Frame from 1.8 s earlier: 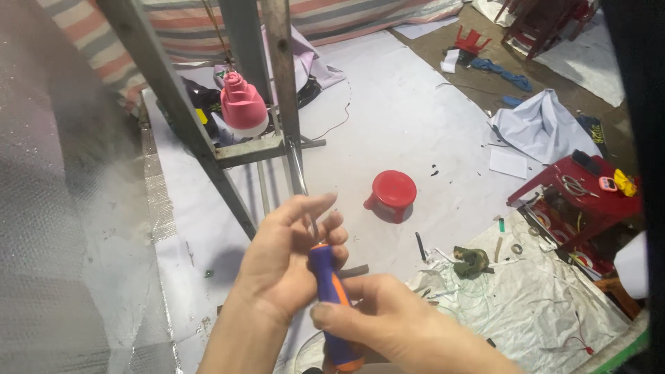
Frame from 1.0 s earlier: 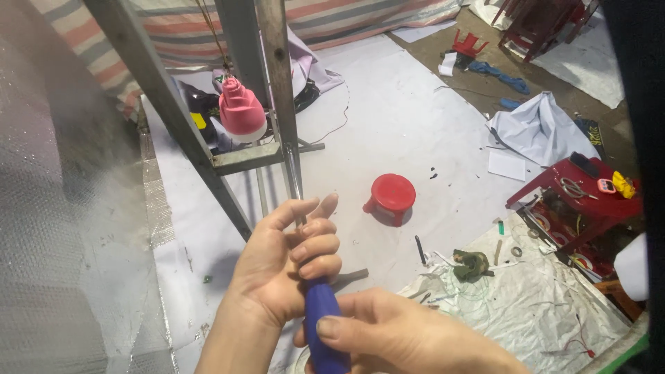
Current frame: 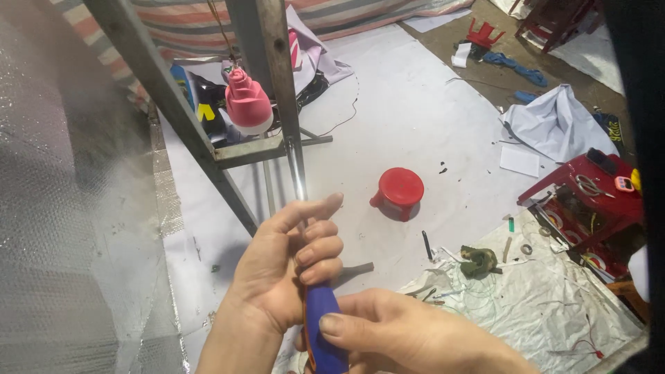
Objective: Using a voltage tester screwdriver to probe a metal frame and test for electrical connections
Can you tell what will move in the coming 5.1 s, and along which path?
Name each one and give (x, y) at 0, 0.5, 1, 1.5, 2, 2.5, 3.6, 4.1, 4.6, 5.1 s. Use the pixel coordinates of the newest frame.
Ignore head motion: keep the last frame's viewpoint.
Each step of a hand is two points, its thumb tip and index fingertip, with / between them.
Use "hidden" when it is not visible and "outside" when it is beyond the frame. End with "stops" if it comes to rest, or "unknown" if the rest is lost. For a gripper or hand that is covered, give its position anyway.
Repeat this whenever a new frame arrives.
blue and orange screwdriver: (317, 287) (316, 270) (311, 274) (316, 267) (312, 270) (318, 269) (321, 265) (317, 269) stops
left hand: (328, 202)/(331, 202) (326, 202)/(320, 189) (317, 191)/(325, 192) (328, 223)/(319, 210) (335, 208)/(337, 203) (326, 208)/(312, 196) (323, 205)/(309, 209) (330, 201)/(311, 207) (322, 201)/(311, 203) (318, 212)/(316, 202)
right hand: (326, 322)/(300, 343) (298, 328)/(321, 332) (320, 314)/(286, 338) (306, 321)/(307, 339) (328, 312)/(316, 357) (303, 324)/(310, 340) (304, 319)/(312, 332) (321, 313)/(299, 332) (319, 304)/(314, 332) (319, 316)/(299, 334)

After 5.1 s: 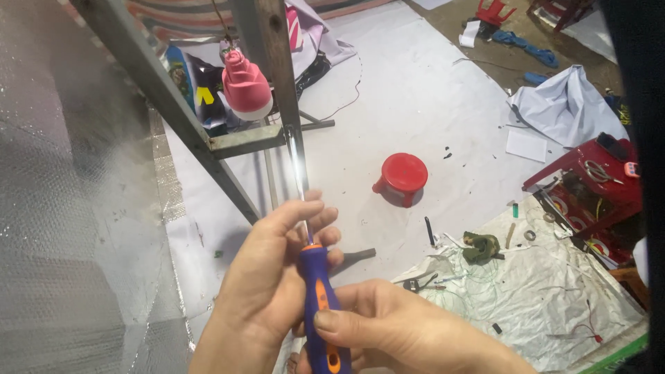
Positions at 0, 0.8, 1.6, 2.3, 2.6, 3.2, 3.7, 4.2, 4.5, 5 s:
blue and orange screwdriver: (315, 266) (317, 284) (320, 265) (325, 264) (322, 265) (320, 266) (310, 273) (313, 271) (321, 273) (322, 266)
left hand: (320, 207)/(317, 195) (324, 201)/(324, 193) (326, 204)/(315, 214) (336, 208)/(306, 184) (330, 199)/(312, 195) (338, 218)/(322, 209) (329, 198)/(314, 210) (323, 206)/(304, 192) (332, 195)/(320, 203) (338, 218)/(324, 197)
right hand: (321, 320)/(300, 336) (337, 320)/(314, 351) (316, 315)/(303, 311) (320, 327)/(315, 332) (325, 309)/(306, 332) (309, 327)/(311, 334) (332, 325)/(300, 336) (304, 332)/(310, 329) (335, 321)/(310, 335) (312, 331)/(310, 311)

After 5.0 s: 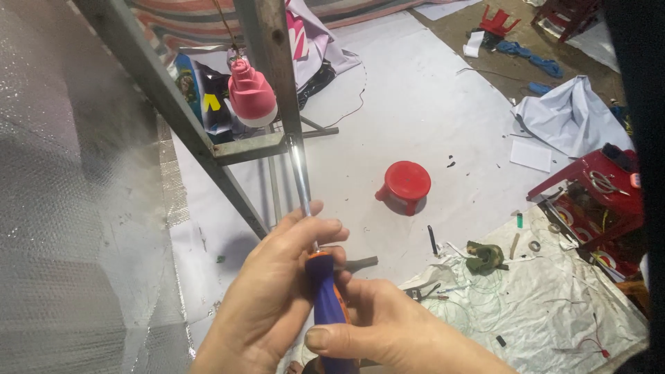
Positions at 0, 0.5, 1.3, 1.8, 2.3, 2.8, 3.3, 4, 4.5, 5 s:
blue and orange screwdriver: (321, 272) (322, 288) (322, 286) (319, 270) (324, 272) (325, 271) (320, 275) (318, 270) stops
left hand: (337, 225)/(324, 203) (341, 200)/(333, 210) (334, 203)/(315, 215) (326, 210)/(317, 197) (338, 195)/(323, 207) (338, 212)/(314, 196) (330, 204)/(320, 205) (327, 203)/(312, 208) (325, 212)/(316, 203) (329, 207)/(313, 204)
right hand: (309, 336)/(308, 317) (337, 322)/(308, 342) (334, 331)/(298, 352) (311, 344)/(312, 343) (338, 312)/(313, 339) (310, 318)/(318, 324) (328, 312)/(306, 335) (319, 294)/(323, 329) (307, 333)/(306, 341) (313, 325)/(300, 336)

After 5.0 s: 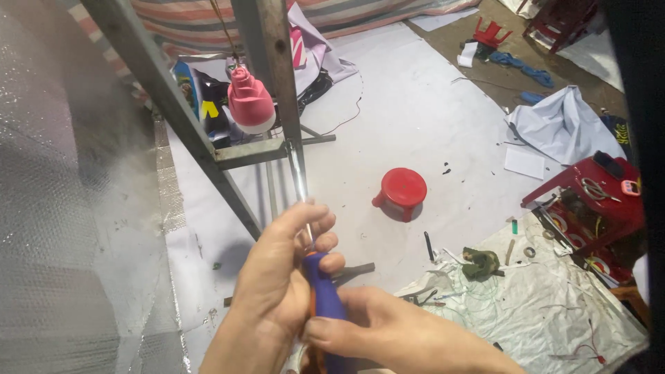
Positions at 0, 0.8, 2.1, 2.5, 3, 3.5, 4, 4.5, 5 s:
blue and orange screwdriver: (317, 271) (319, 272) (317, 286) (310, 279) (320, 272) (323, 273) (339, 278) (331, 269) (333, 265)
left hand: (326, 211)/(310, 208) (333, 219)/(307, 209) (332, 205)/(315, 219) (323, 206)/(312, 214) (326, 216)/(319, 205) (344, 206)/(333, 206) (335, 187)/(360, 180) (321, 187)/(345, 178) (291, 141)/(298, 146)
right hand: (310, 326)/(297, 338) (302, 334)/(311, 324) (333, 323)/(308, 327) (311, 311)/(308, 322) (315, 321)/(313, 344) (322, 306)/(315, 351) (353, 288)/(327, 346) (339, 312)/(324, 341) (315, 318)/(336, 318)

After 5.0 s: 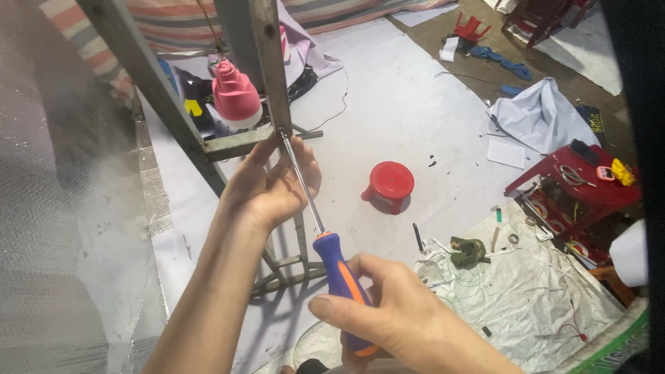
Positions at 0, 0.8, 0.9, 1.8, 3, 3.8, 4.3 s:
right hand: (315, 303)/(336, 303) (358, 243)/(312, 274) (346, 258)/(335, 289) (335, 253)/(320, 272) (344, 237)/(328, 252) (339, 233)/(323, 255) (331, 237)/(324, 255)

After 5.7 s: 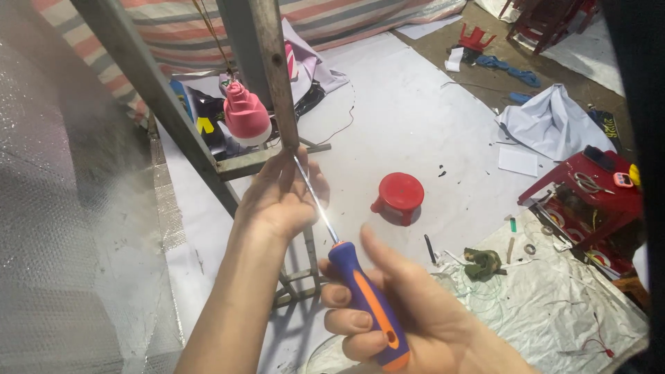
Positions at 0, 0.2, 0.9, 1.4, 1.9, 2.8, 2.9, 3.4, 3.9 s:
right hand: (363, 230)/(325, 270) (340, 249)/(324, 279) (350, 245)/(314, 271) (349, 240)/(312, 267) (346, 241)/(312, 270) (351, 238)/(340, 261) (350, 233)/(323, 265) (348, 238)/(331, 261) (341, 240)/(330, 269)

